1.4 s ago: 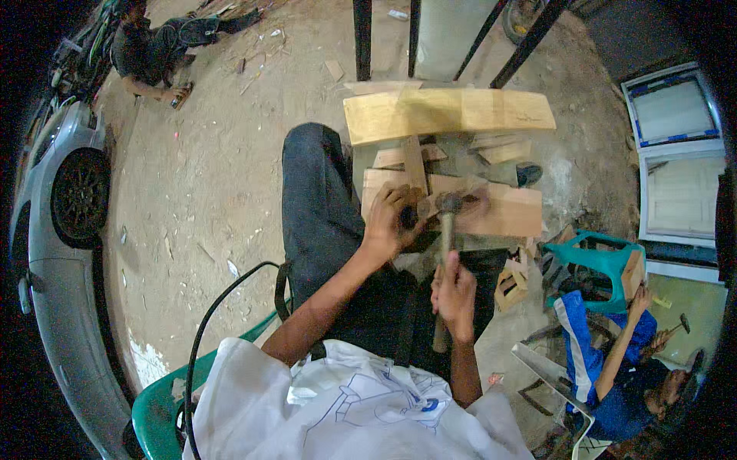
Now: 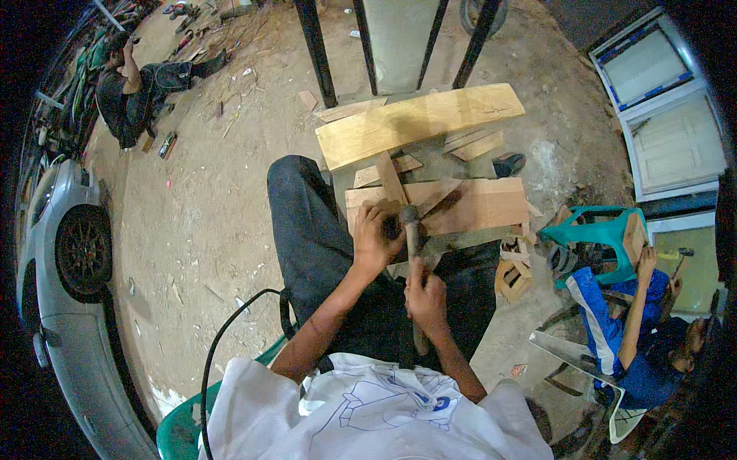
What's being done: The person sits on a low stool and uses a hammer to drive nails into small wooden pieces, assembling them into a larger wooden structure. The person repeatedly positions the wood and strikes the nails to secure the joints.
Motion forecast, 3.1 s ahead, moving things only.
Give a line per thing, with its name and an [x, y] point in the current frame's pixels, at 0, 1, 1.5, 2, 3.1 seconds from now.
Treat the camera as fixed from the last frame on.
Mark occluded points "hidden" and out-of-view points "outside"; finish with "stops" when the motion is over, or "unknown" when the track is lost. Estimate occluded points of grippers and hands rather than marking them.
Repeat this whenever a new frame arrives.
wooden-handled hammer: [413, 258] [426, 253] [414, 253] [435, 253] [414, 253]

